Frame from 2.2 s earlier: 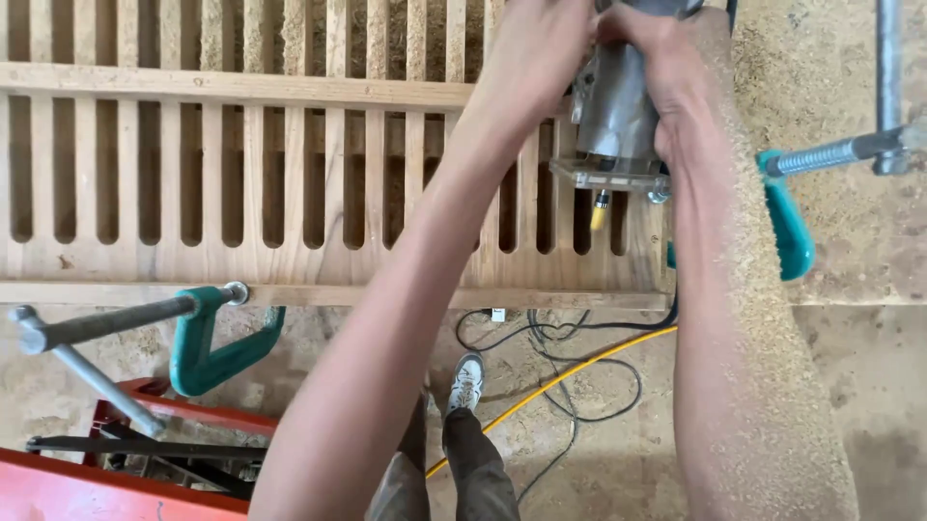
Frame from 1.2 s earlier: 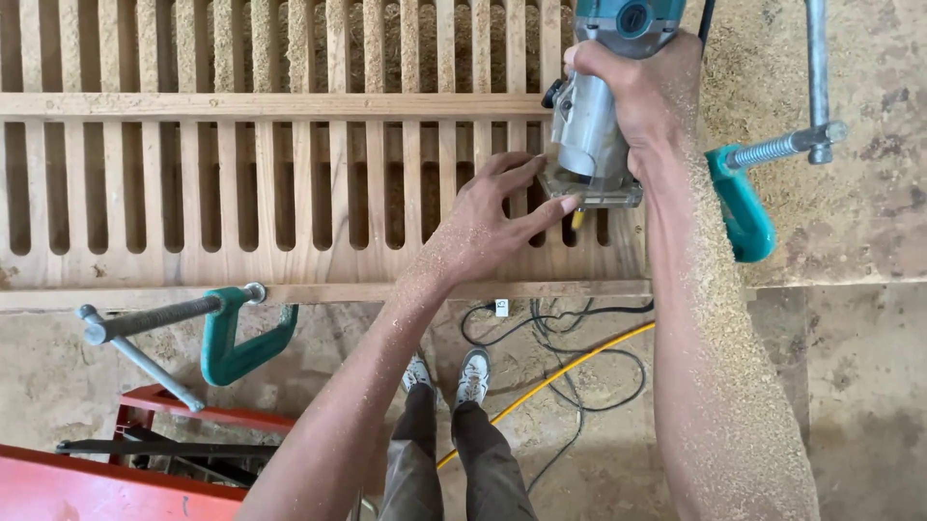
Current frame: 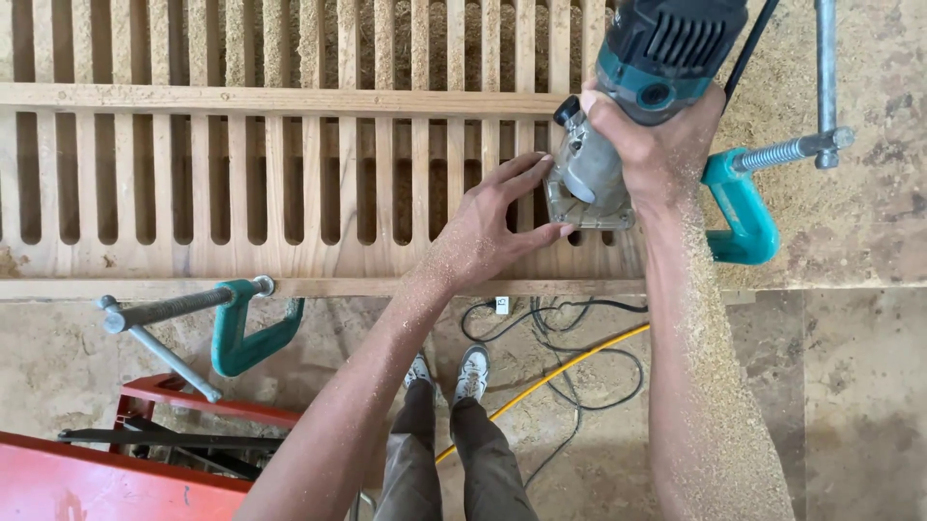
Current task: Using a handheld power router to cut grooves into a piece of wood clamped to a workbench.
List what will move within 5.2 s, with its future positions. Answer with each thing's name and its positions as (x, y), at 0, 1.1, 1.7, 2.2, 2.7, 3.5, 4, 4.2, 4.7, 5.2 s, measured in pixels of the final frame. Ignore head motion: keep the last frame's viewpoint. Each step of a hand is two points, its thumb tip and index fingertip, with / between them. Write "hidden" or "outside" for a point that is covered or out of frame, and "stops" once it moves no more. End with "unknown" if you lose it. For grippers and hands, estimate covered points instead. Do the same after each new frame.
teal and black corded trim router: (642, 98) (645, 122) (651, 156) (648, 171) (642, 180) (641, 201) (637, 183) (638, 172) (638, 148) (646, 145)
left hand: (569, 230)/(550, 156) (560, 240)/(550, 153) (554, 244)/(551, 149) (550, 246)/(551, 152) (550, 245)/(552, 149) (548, 233)/(551, 147) (543, 219)/(541, 131) (543, 210)/(539, 130) (534, 185)/(537, 112) (562, 195)/(556, 131)
right hand: (587, 89)/(655, 68) (568, 141)/(626, 97) (569, 160)/(595, 131) (571, 174)/(603, 141) (577, 183)/(613, 145) (581, 165)/(627, 130) (579, 152)/(641, 112) (583, 143)/(634, 100) (581, 129)/(620, 80) (670, 133)/(664, 100)

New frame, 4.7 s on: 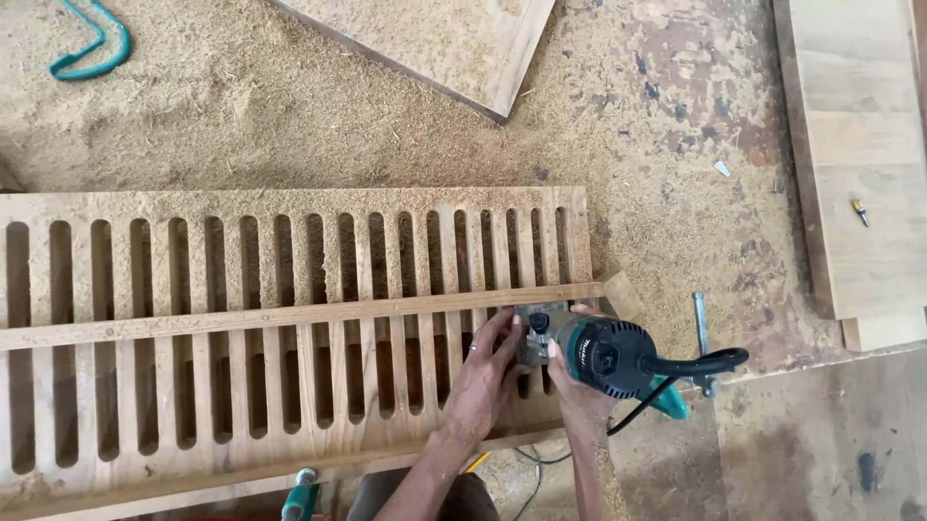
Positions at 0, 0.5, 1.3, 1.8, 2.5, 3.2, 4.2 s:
teal and black corded trim router: (595, 353) (599, 345) (597, 390) (598, 405) (598, 419) (598, 360) (598, 340)
left hand: (519, 363)/(520, 316) (541, 369)/(531, 319) (552, 446)/(535, 368) (531, 455)/(535, 384) (533, 455)/(532, 388) (531, 384)/(527, 339) (544, 373)/(538, 327)
right hand: (556, 339)/(580, 309) (616, 349)/(610, 323) (618, 381)/(610, 364) (608, 401)/(613, 386) (546, 399)/(585, 378) (531, 349)/(575, 320) (633, 360)/(609, 329)

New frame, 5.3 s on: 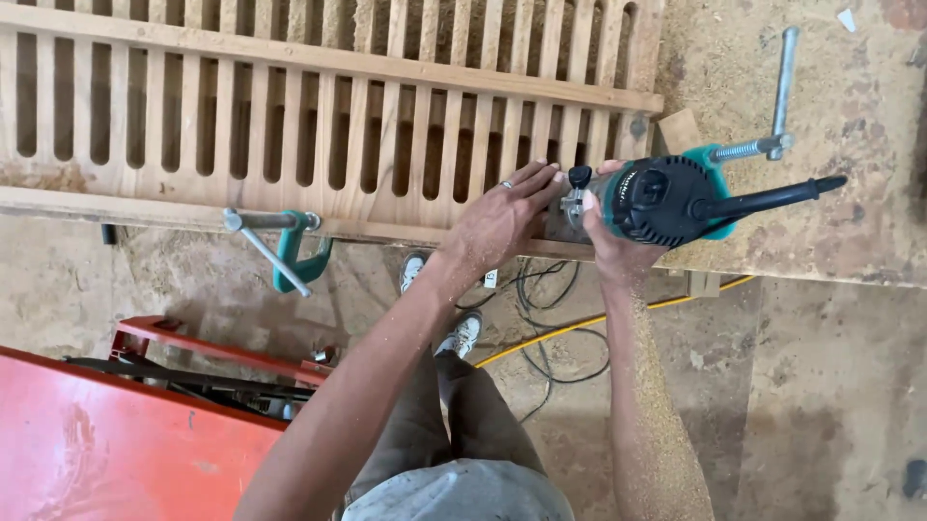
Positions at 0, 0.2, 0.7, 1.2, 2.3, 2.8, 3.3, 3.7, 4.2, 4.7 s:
teal and black corded trim router: (645, 201) (633, 201) (646, 157) (645, 126) (622, 128) (620, 126) (618, 121) (614, 120) (614, 117) (621, 85)
left hand: (551, 218)/(564, 181) (545, 232)/(556, 185) (552, 225)/(564, 157) (557, 207)/(568, 155) (572, 201)/(567, 142) (576, 198)/(568, 151) (578, 200)/(566, 141) (576, 197)/(562, 141) (578, 191)/(549, 172) (587, 176)/(541, 176)
right hand: (581, 190)/(609, 170) (575, 190)/(608, 169) (587, 147)/(632, 129) (600, 120)/(674, 121) unknown

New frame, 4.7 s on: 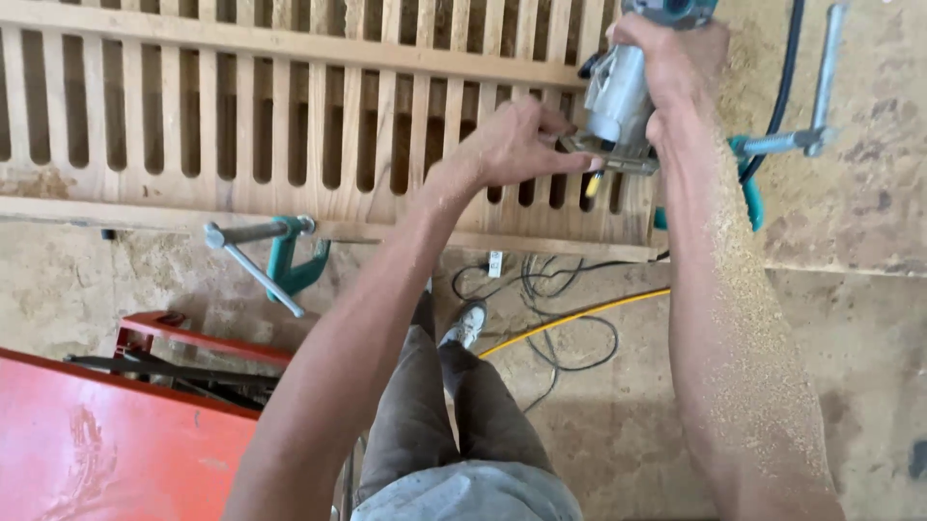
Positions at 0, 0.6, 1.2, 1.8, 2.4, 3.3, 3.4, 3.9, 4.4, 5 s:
teal and black corded trim router: (640, 61) (609, 37) (608, 38) (613, 45) (626, 59) (632, 92) (632, 96) (629, 126) (625, 136) (619, 140)
left hand: (600, 164)/(550, 164) (573, 139)/(534, 164) (566, 146)/(545, 117) (561, 161)/(541, 114) (555, 180)/(542, 122) (551, 192)/(543, 135) (550, 196)/(548, 136) (544, 201)/(549, 141) (542, 204)/(545, 144) (538, 200)/(540, 136)
right hand: (614, 35)/(632, 27) (575, 24)/(599, 9) (577, 11)/(604, 17) (577, 22)/(605, 29) (581, 46)/(650, 28) (578, 91)/(662, 80) (574, 93)/(652, 74) (562, 125)/(610, 87) (559, 124)/(595, 99) (553, 126)/(592, 95)

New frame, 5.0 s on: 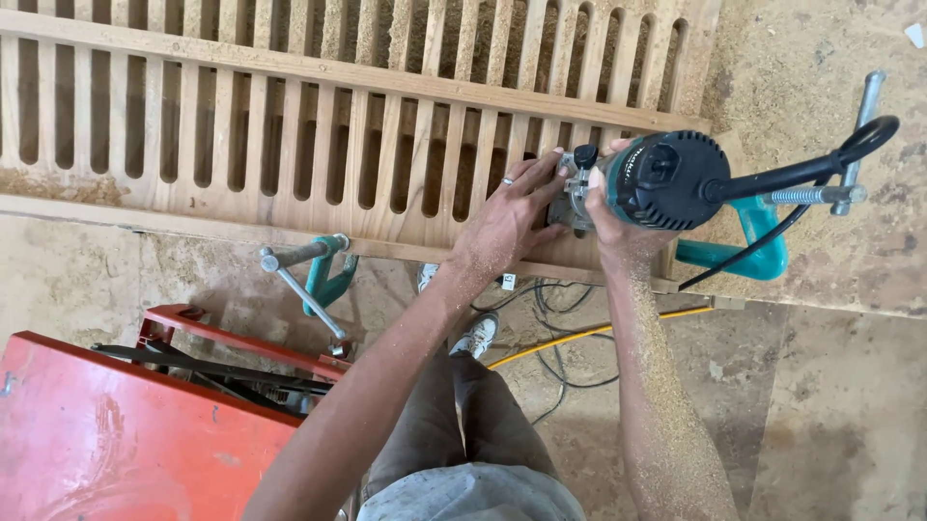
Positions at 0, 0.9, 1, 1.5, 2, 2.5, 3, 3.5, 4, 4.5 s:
teal and black corded trim router: (647, 184) (645, 150) (644, 150) (651, 147) (646, 173) (634, 216) (632, 232) (624, 236) (628, 207) (617, 173)
left hand: (563, 232)/(569, 172) (571, 203)/(569, 148) (571, 201)/(568, 147) (582, 203)/(579, 149) (586, 278)/(577, 173) (551, 292)/(566, 213) (550, 295)/(563, 224) (514, 284)/(542, 235) outside/(875, 121) (807, 114)/(821, 78)
right hand: (585, 169)/(626, 144) (587, 143)/(626, 112) (589, 147)/(632, 119) (588, 155)/(648, 103) (558, 196)/(611, 143) (564, 219)/(605, 189) (557, 228)/(603, 200) (557, 231)/(596, 207) (568, 224)/(602, 204) (598, 242)/(627, 225)

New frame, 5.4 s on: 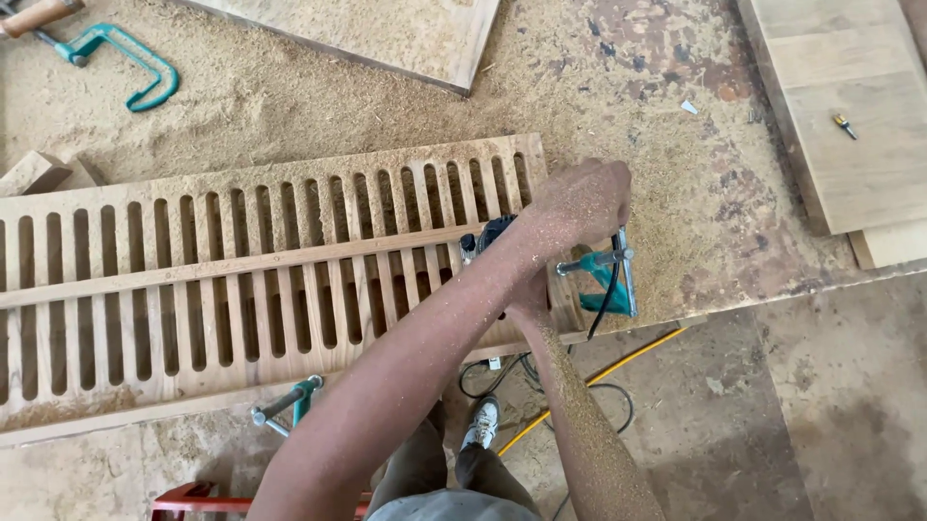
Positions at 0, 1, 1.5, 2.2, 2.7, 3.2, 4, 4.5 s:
teal and black corded trim router: (503, 246) (509, 255) (513, 276) (518, 285) (528, 278) (536, 302) (528, 297) (517, 250)
left hand: (612, 215)/(620, 212) (640, 298)/(646, 303) (657, 327)/(653, 328) (639, 290)/(638, 294) (644, 248)/(657, 254) (470, 316)/(471, 288) (475, 337)/(473, 288) (474, 301)/(465, 265)
right hand: (517, 323)/(533, 303) (469, 276)/(492, 244) (483, 293)/(515, 254) (476, 302)/(507, 264) (489, 295)/(499, 278) (507, 313)/(513, 296) (476, 310)/(495, 276) (470, 263)/(487, 236)

